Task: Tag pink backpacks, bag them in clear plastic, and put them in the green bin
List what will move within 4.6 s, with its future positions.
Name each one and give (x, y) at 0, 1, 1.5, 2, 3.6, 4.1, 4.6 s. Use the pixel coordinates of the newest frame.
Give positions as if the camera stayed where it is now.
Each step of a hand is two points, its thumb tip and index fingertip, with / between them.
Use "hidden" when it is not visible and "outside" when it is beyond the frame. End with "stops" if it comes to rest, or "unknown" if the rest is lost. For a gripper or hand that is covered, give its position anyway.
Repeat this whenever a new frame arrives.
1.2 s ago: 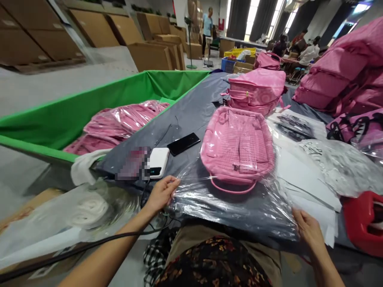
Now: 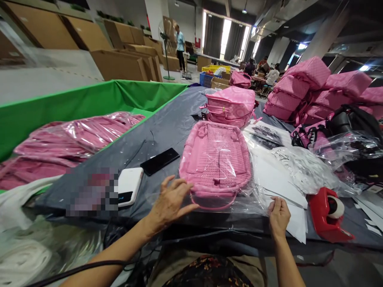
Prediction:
right hand: (277, 196)/(272, 200) (333, 215)/(332, 221) (340, 221)/(339, 229) (319, 221)/(327, 242) unknown

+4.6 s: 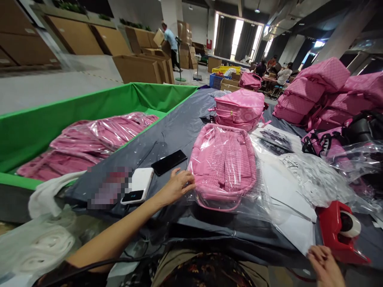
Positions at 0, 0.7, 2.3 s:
pink backpack in clear plastic bag: (223, 164) (221, 162) (110, 53)
left hand: (195, 185)/(192, 186) (195, 184)/(194, 186) (49, 140)/(55, 130)
right hand: (314, 227)/(319, 246) (206, 180)/(207, 175) (162, 125)/(178, 106)

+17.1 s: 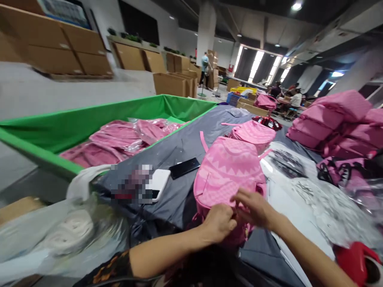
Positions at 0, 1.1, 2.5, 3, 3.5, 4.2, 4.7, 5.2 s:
pink shark-pattern backpack: (229, 182) (226, 198) (235, 178) (234, 180) (234, 183) (237, 186) (235, 172) (225, 174)
left hand: (234, 220)/(235, 224) (229, 235)/(244, 231) (282, 224)/(275, 234) unknown
right hand: (231, 199)/(225, 197) (268, 181)/(266, 183) (238, 246)/(233, 245) unknown

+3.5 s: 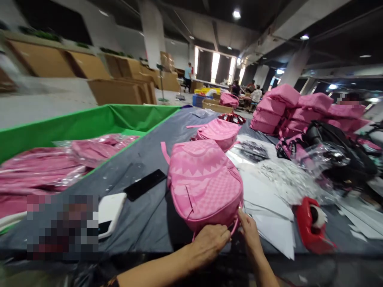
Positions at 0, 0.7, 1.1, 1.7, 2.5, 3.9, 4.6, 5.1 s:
pink shark-pattern backpack: (205, 183) (205, 186) (198, 173) (194, 178) stops
white tissue paper sheet: hidden hidden hidden hidden hidden (279, 231) (265, 279) outside
left hand: (230, 241)/(226, 244) (181, 205)/(172, 190) (148, 203)/(159, 197) (172, 191)/(161, 177) (241, 273)/(244, 261) (265, 260)/(269, 238) (262, 273)/(258, 241) (212, 249)/(216, 231)
right hand: (240, 214)/(239, 227) (247, 208)/(248, 212) (163, 235)/(167, 241) (263, 222)/(265, 215) (271, 223)/(274, 227) (285, 217)/(282, 224) (268, 243)/(262, 248) (243, 250)/(249, 263)

